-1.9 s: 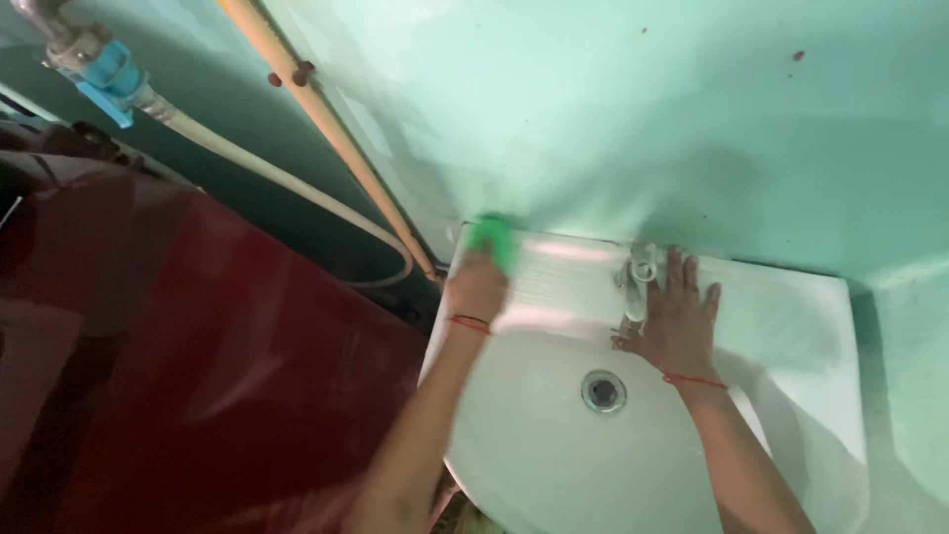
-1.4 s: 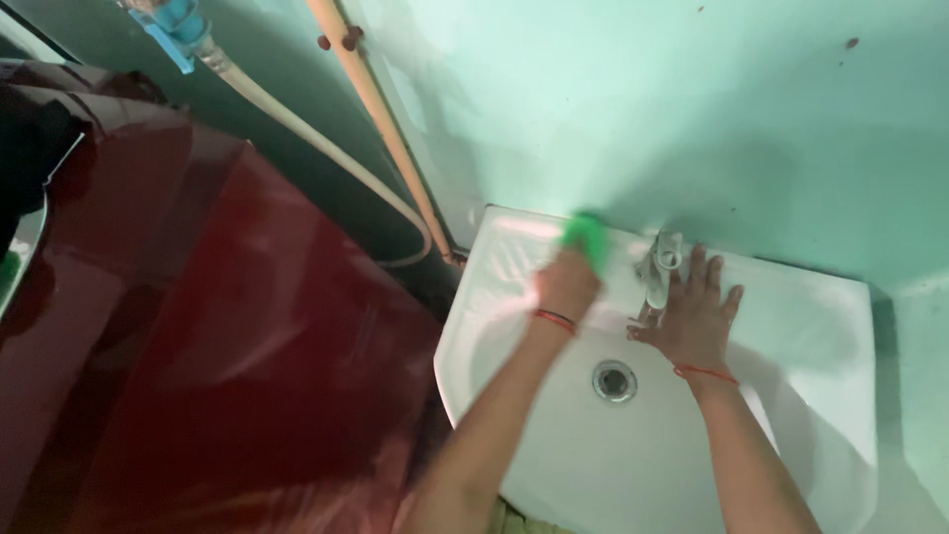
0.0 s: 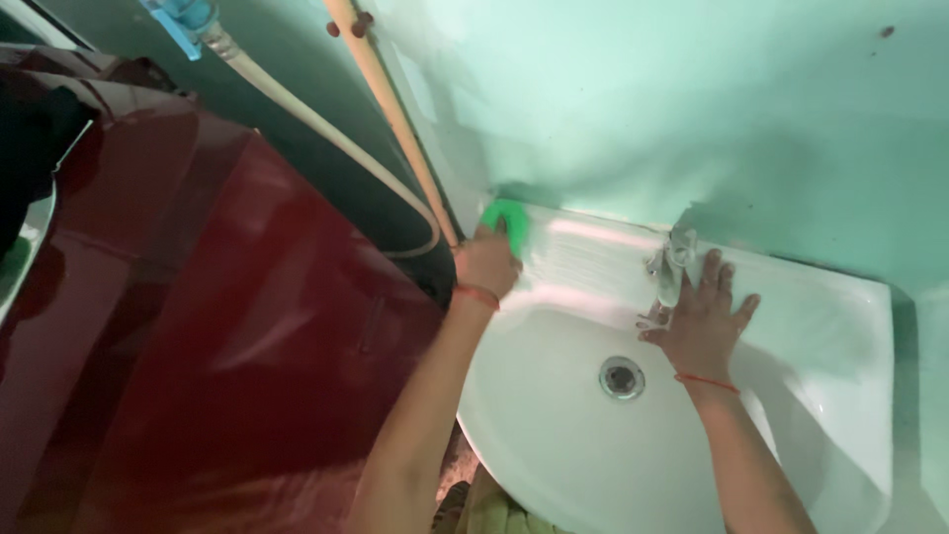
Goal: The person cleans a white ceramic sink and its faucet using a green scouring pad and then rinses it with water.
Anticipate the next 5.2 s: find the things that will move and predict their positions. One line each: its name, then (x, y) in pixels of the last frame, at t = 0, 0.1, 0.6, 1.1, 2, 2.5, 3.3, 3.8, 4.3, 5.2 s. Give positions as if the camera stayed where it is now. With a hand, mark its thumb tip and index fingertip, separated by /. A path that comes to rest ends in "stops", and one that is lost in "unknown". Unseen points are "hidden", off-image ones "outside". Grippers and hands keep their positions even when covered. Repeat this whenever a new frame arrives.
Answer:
green scouring pad: (503, 228) (502, 264) (512, 237) (503, 275) (460, 281) (572, 400) (556, 339) (544, 325) (635, 366) (791, 358)
left hand: (513, 262)/(496, 230) (511, 297)/(496, 255) (520, 272)/(508, 233) (504, 314)/(500, 271) (468, 315)/(467, 306) (556, 415)/(557, 399) (555, 359)/(558, 350) (536, 353)/(538, 331) (635, 410)/(639, 392) (787, 419)/(797, 380)
right hand: (640, 337)/(679, 261) (638, 336)/(679, 262) (641, 336)/(681, 261) (653, 351)/(685, 274) (728, 383)/(772, 327) (653, 420)/(680, 368) (749, 491)/(759, 459) (752, 486)/(759, 461) (766, 497)/(758, 465) (791, 505)/(847, 486)

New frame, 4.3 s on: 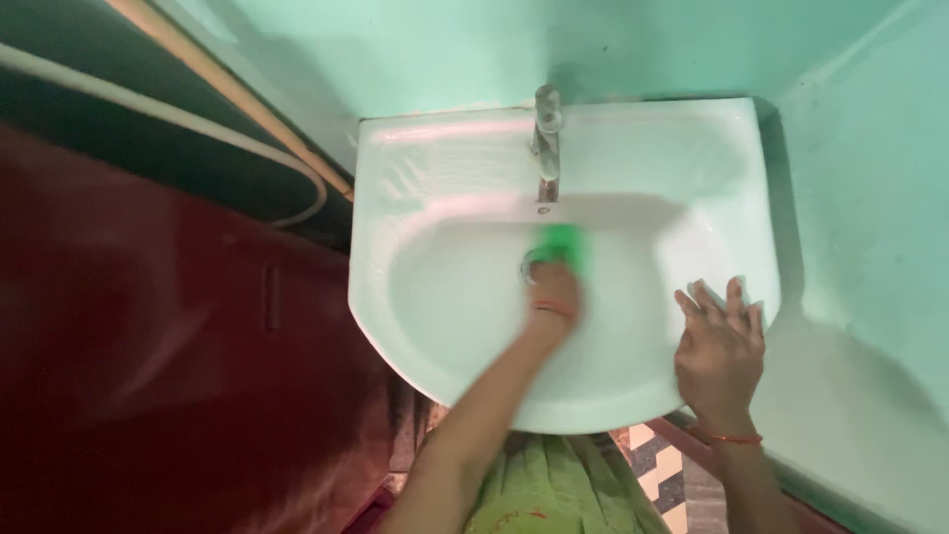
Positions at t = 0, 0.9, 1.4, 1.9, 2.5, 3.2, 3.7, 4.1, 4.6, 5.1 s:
green scouring pad: (559, 252) (692, 188) (695, 125) (689, 192) (589, 251) (600, 218) (613, 242) (533, 269) (535, 252) (555, 243)
left hand: (570, 294)/(570, 275) (702, 248)/(702, 208) (707, 168)/(687, 173) (700, 229)/(689, 193) (571, 265)/(568, 262) (580, 245)/(589, 232) (594, 273)/(601, 251) (516, 297)/(520, 289) (490, 287)/(499, 287) (492, 294)/(494, 274)
right hand: (695, 323)/(682, 297) (716, 321)/(760, 285) (707, 333)/(773, 294) (678, 329)/(729, 292) (549, 348)/(553, 312) (571, 332)/(570, 284) (604, 284)/(620, 265) (521, 298)/(524, 251) (527, 236)/(549, 227) (542, 232)/(564, 226)

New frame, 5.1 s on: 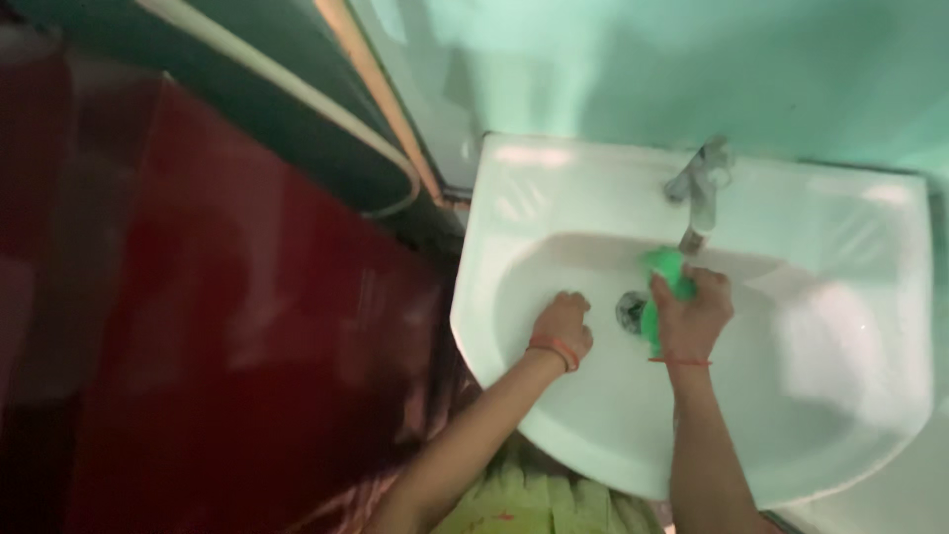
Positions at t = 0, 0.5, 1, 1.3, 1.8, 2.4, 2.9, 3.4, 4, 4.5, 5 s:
green scouring pad: (664, 297) (650, 299) (659, 303) (643, 307) (647, 303) (649, 307) (650, 300) (643, 293) (651, 282) (680, 293) (692, 249)
left hand: (579, 333)/(582, 313) (580, 329)/(585, 314) (626, 271)/(648, 240) (618, 236)/(631, 200) (617, 222)/(629, 190) (611, 224)/(622, 188) (604, 224)/(621, 183) (601, 228)/(616, 189) (607, 224)/(617, 188) (602, 221)/(617, 179) (600, 220)/(611, 182)
right hand: (653, 283)/(676, 281) (649, 280)/(671, 277) (657, 283)/(678, 280) (655, 280)/(663, 285) (661, 272)/(666, 280) (656, 274)/(665, 279) (649, 275)/(668, 274) (636, 280)/(657, 275) (639, 273)/(664, 267) (690, 258)/(716, 259) (681, 275)/(685, 241)

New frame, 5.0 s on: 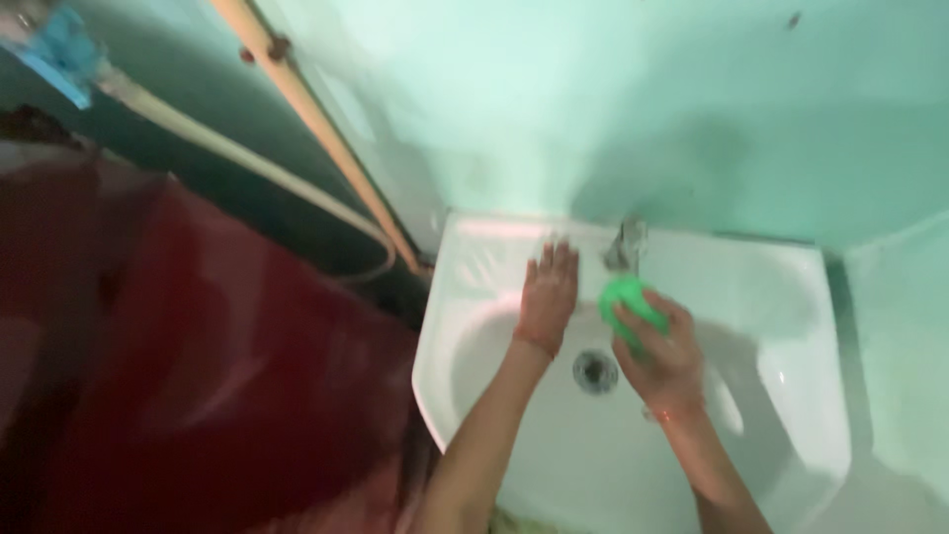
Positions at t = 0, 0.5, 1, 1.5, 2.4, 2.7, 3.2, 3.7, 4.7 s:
green scouring pad: (630, 313) (533, 425) (545, 399) (592, 368) (682, 375) (537, 445) (529, 402) (568, 348) (719, 441)
left hand: (562, 282)/(571, 248) (563, 285)/(570, 255) (561, 298)/(571, 252) (563, 288)/(574, 251) (563, 290)/(576, 246) (564, 311)/(573, 251) (516, 368)/(525, 333) (527, 365)/(541, 335) (512, 354)/(517, 347)
right hand: (624, 336)/(622, 307) (577, 428)/(576, 409) (573, 399)/(574, 388) (582, 389)/(584, 383) (656, 398)/(661, 371) (525, 460)/(527, 426) (544, 434)/(534, 394) (576, 368)/(572, 342) (718, 457)/(691, 456)

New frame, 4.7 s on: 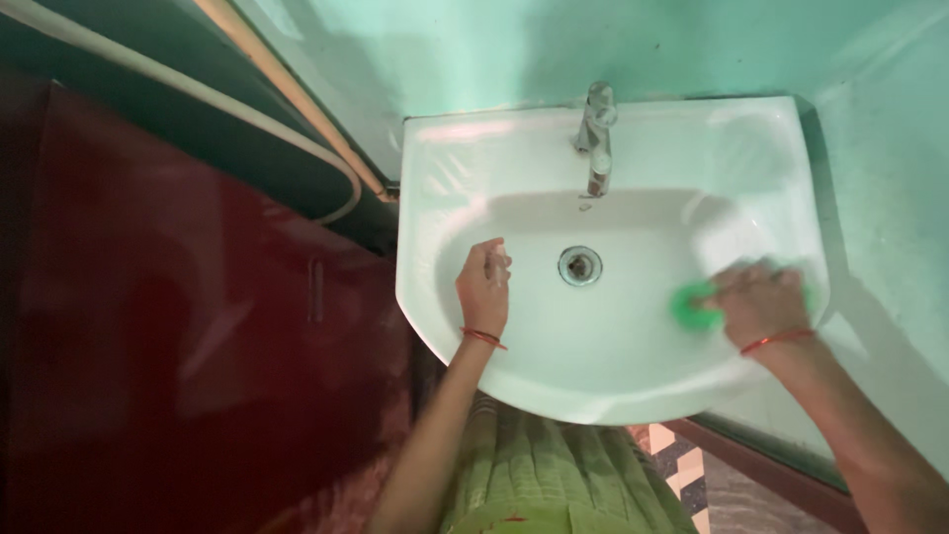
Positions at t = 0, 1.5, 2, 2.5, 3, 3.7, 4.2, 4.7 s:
green scouring pad: (712, 307) (782, 332) (687, 394) (805, 244) (742, 114) (658, 126) (751, 119) (833, 141)
left hand: (497, 252)/(503, 246) (418, 235)/(479, 223) (430, 237)/(485, 227) (417, 241)/(471, 227) (415, 232)/(471, 221) (555, 236)/(543, 202) (546, 150)/(486, 120) (498, 169)/(446, 139)
right hand: (712, 322)/(686, 327) (789, 363)/(763, 349) (696, 432)/(698, 394) (794, 271)/(798, 249) (723, 144)/(734, 127) (664, 171)/(669, 142) (733, 134)/(758, 120) (810, 158)/(838, 145)

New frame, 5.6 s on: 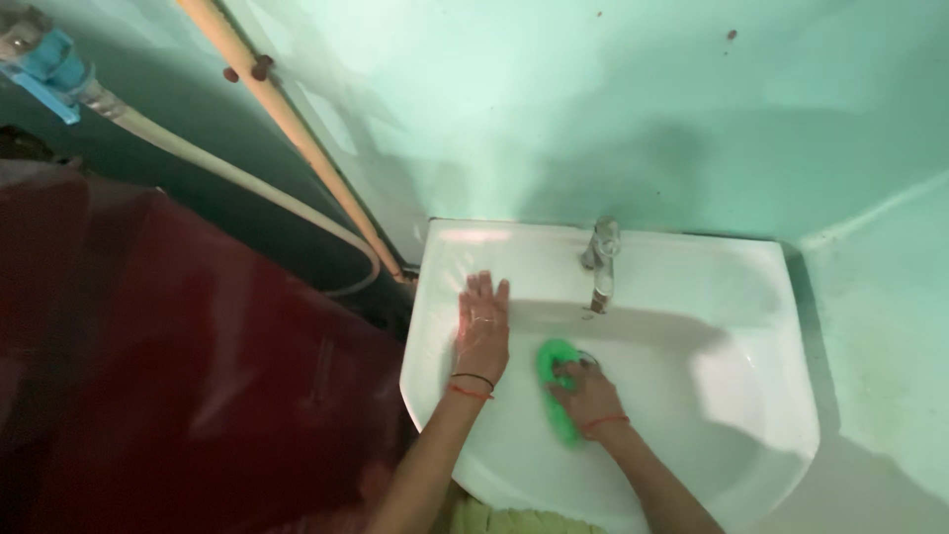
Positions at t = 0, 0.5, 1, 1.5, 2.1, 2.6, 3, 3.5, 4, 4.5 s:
green scouring pad: (559, 386) (524, 349) (532, 331) (540, 340) (517, 324) (533, 335) (564, 346) (596, 311) (506, 318) (538, 338)
left hand: (508, 324)/(496, 277) (536, 349)/(548, 328) (552, 332)/(563, 324) (553, 345)/(564, 336) (520, 332)/(525, 325) (546, 338)/(548, 330) (537, 352)/(532, 340) (494, 336)/(496, 329) (486, 336)/(487, 327) (492, 335)/(496, 324)
right hand: (553, 383)/(559, 370) (611, 356)/(601, 346) (658, 335)/(694, 285) (653, 333)/(690, 281) (606, 361)/(625, 312) (555, 393)/(567, 347) (566, 373)/(581, 338) (601, 326)/(611, 325) (531, 328)/(533, 311) (552, 360)/(549, 351)

